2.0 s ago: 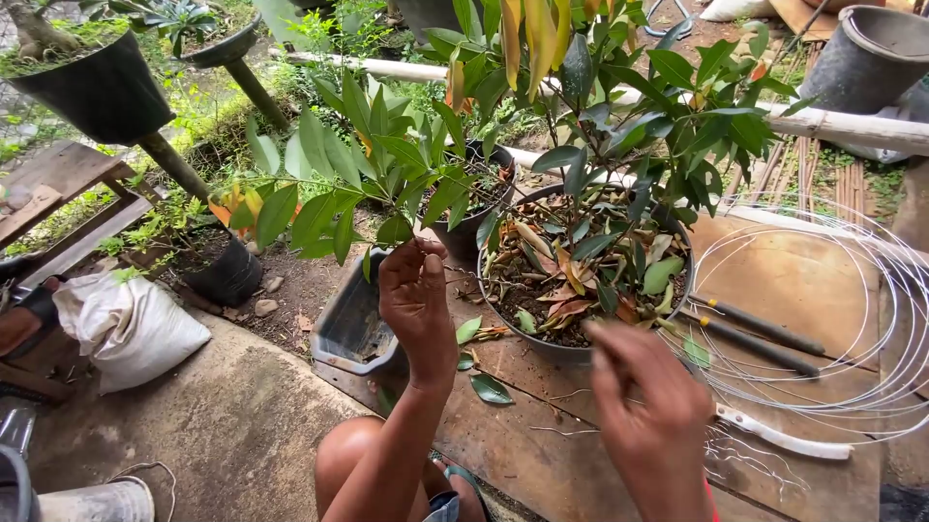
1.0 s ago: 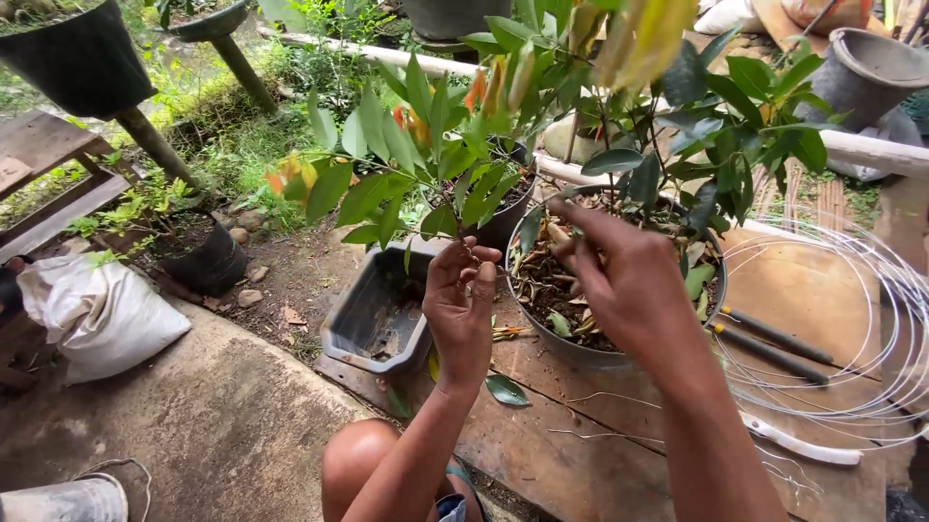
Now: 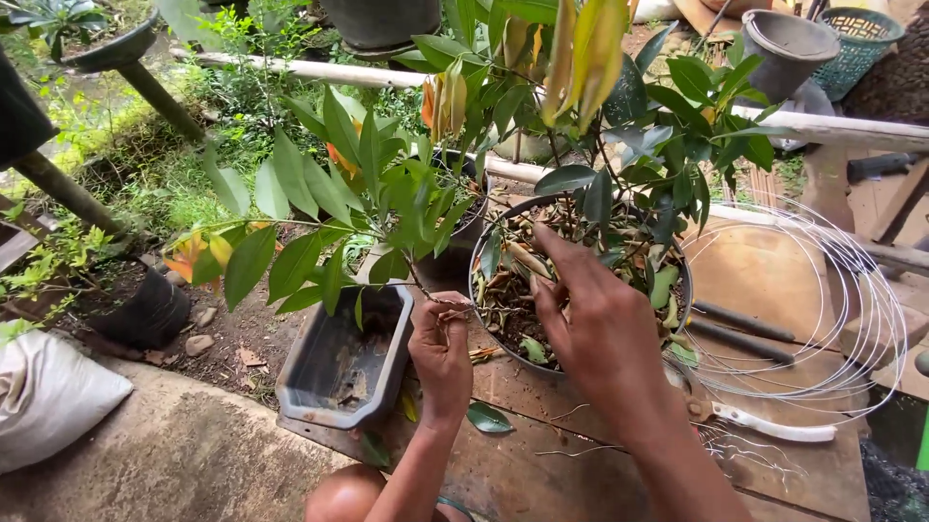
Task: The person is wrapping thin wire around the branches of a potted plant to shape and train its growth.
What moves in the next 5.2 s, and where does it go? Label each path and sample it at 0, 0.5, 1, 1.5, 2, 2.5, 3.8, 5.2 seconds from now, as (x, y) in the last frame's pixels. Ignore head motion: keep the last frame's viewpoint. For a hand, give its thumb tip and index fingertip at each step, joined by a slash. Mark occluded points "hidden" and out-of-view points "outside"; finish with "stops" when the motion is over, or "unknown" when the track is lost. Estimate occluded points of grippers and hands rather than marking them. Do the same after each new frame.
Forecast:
short piece of thin silver wire: (748, 451) (748, 451) (730, 442) (713, 434) (697, 426) (696, 439) (615, 360) (615, 351)
left hand: (462, 319)/(465, 309) (472, 326)/(476, 315) (467, 330)/(463, 320) (570, 420)/(573, 406) (635, 461)/(629, 438) (677, 462)/(684, 424) (611, 357)/(602, 352) (600, 353)/(607, 335)
right hand: (542, 286)/(540, 221) (550, 291)/(542, 243) (743, 383)/(758, 353) (746, 467)/(737, 433) (700, 435)/(709, 424) (715, 457)/(721, 449) (634, 359)/(645, 351) (623, 360)/(640, 349)

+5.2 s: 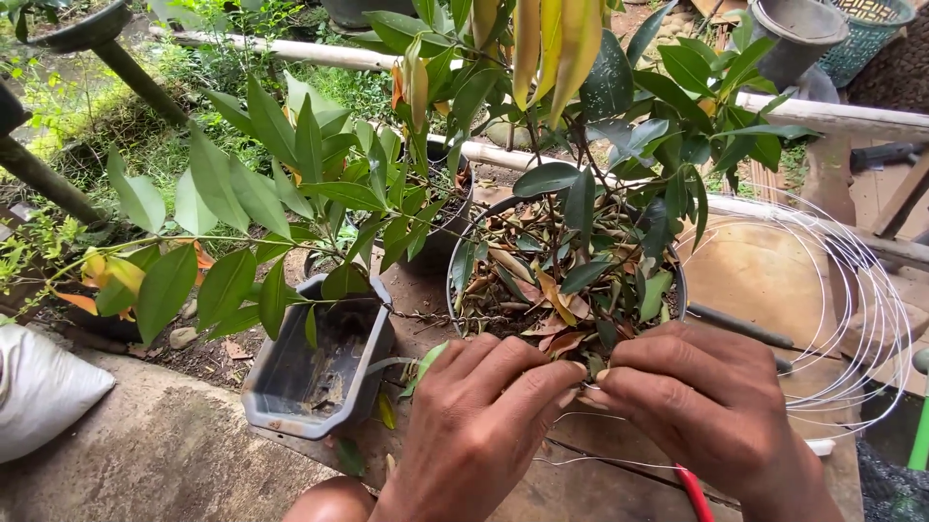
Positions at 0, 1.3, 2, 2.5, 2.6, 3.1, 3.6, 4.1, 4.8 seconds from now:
short piece of thin silver wire: (586, 384) (614, 414) (590, 380) (594, 401) (595, 403) (587, 373) (600, 377) (592, 385) (590, 374)
left hand: (568, 390)/(576, 371) (585, 410)/(600, 439) (574, 380)/(578, 388) (577, 399)/(575, 417) (581, 404)/(579, 421) (565, 372)/(570, 374) (583, 384)/(596, 379) (572, 373)/(593, 387) (580, 388)/(588, 390)
right hand: (596, 393)/(613, 383) (631, 407)/(630, 400) (607, 390)/(608, 375) (600, 410)/(609, 395) (599, 411)/(607, 397) (607, 375)/(613, 357) (622, 371)/(635, 362) (602, 406)/(615, 376) (600, 368)/(621, 355)

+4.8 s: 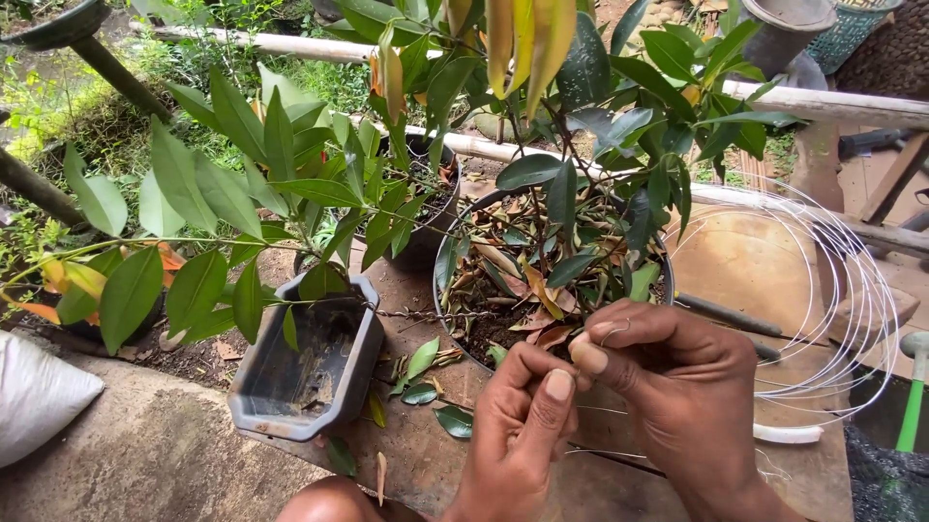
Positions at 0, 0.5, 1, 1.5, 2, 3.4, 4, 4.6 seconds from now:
short piece of thin silver wire: (576, 370) (570, 363) (577, 369) (589, 379) (599, 374) (572, 356) (571, 366) (574, 381)
left hand: (567, 385)/(575, 386) (553, 381)/(567, 392) (575, 378)/(564, 399) (584, 393)/(570, 415) (586, 391)/(586, 406) (570, 379)/(579, 384) (558, 374)/(569, 390) (567, 397)/(566, 406)
right hand: (586, 363)/(607, 351) (586, 346)/(578, 354) (574, 357)/(579, 352) (608, 353)/(603, 390) (620, 356)/(614, 363) (582, 359)/(581, 375) (584, 378)/(582, 370) (584, 393)/(590, 377)

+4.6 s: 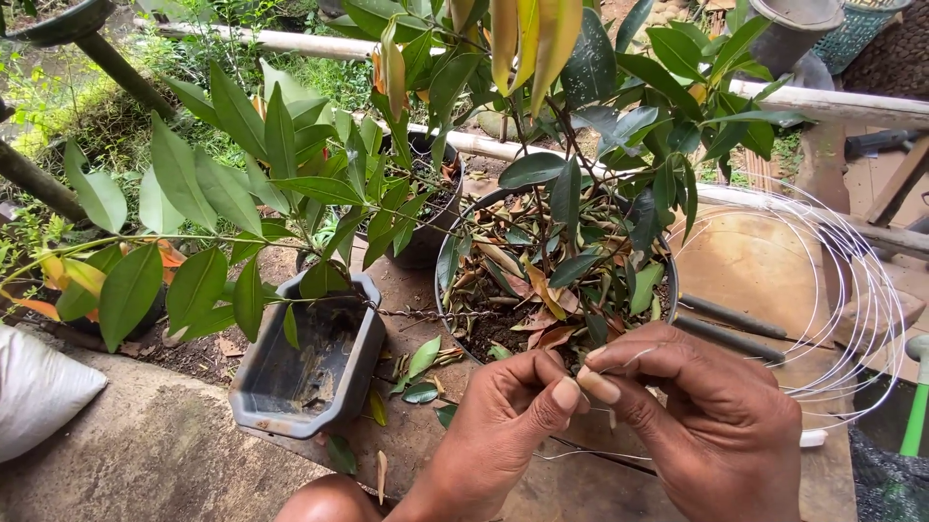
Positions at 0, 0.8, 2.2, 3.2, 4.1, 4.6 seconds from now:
short piece of thin silver wire: (581, 378) (591, 375) (597, 373) (622, 399) (595, 395) (585, 382)
left hand: (573, 394)/(572, 404) (572, 384)/(590, 382) (594, 401)/(605, 392) (591, 418)/(613, 447) (579, 410)/(574, 419) (565, 399)/(570, 423)
right hand: (591, 390)/(597, 375) (607, 370)/(606, 356) (613, 368)/(613, 357) (640, 384)/(648, 382) (606, 383)/(605, 407) (630, 411)/(605, 362)

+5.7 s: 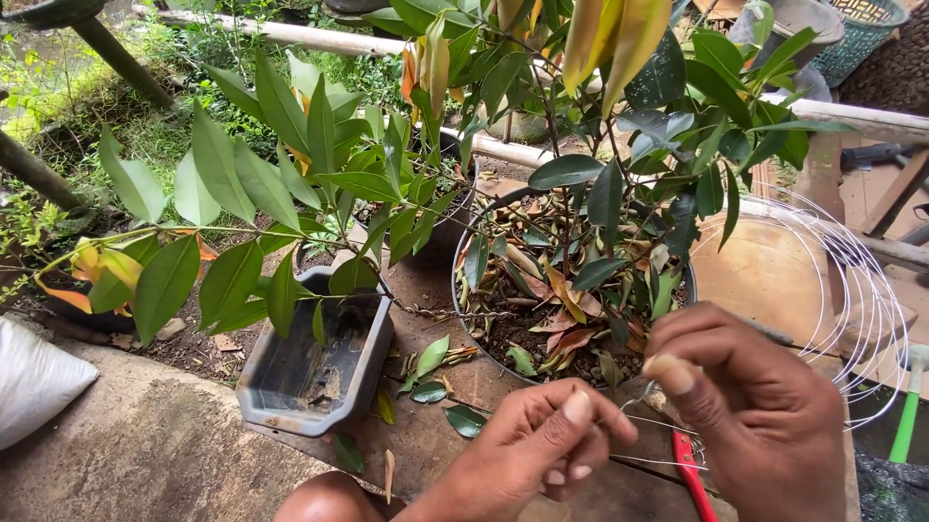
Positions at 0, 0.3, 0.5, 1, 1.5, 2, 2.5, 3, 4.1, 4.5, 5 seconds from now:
short piece of thin silver wire: (642, 394) (602, 386) (607, 392) (593, 387) (604, 400) (603, 398) (585, 385) (590, 403) (608, 401) (621, 380) (655, 367)
left hand: (586, 402)/(623, 437) (581, 401)/(586, 450) (588, 402)/(588, 454) (578, 388)/(598, 434) (597, 410)/(585, 435) (590, 413)/(582, 428) (566, 390)/(572, 448) (580, 410)/(576, 468) (588, 415)/(586, 475) (589, 409)/(631, 469) (596, 436)/(633, 472)
right hand: (655, 373)/(655, 383) (617, 392)/(614, 385) (619, 387)/(622, 383) (604, 389)/(602, 379) (612, 398)/(624, 392) (619, 388)/(622, 379) (594, 383)/(589, 365) (601, 410)/(608, 397) (612, 388)/(615, 381) (635, 356)/(628, 340) (664, 352)/(662, 336)

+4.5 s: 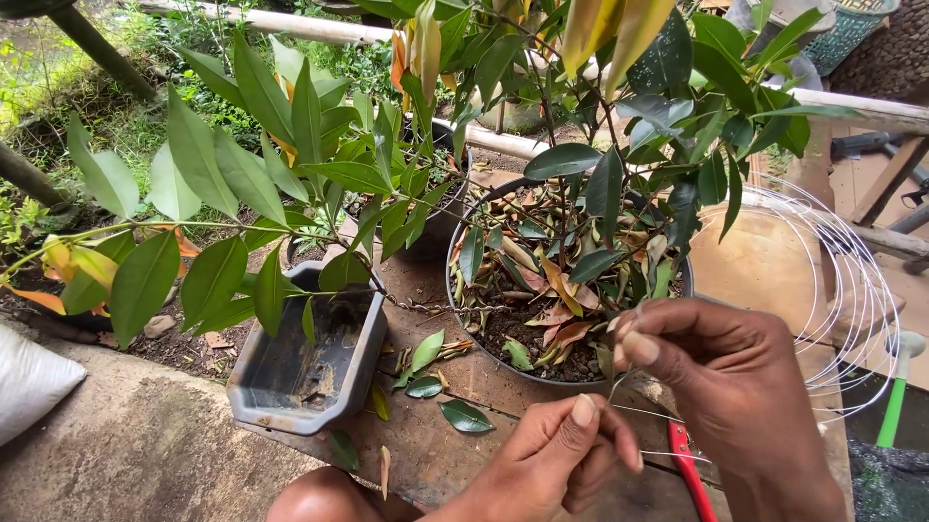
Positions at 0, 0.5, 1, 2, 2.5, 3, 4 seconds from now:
short piece of thin silver wire: (621, 374) (657, 361) (667, 358) (667, 337) (671, 342) (671, 337) (567, 381)
left hand: (589, 404)/(632, 464) (597, 432)/(635, 467) (603, 434)/(619, 482) (571, 424)/(580, 442) (566, 431)/(575, 451) (570, 433)/(579, 451) (550, 385)/(556, 407)
right hand: (636, 349)/(629, 333) (666, 346)/(664, 329) (675, 348)/(682, 329) (681, 318)/(690, 298) (684, 326)/(689, 311) (690, 322)/(698, 300) (575, 371)/(579, 398)

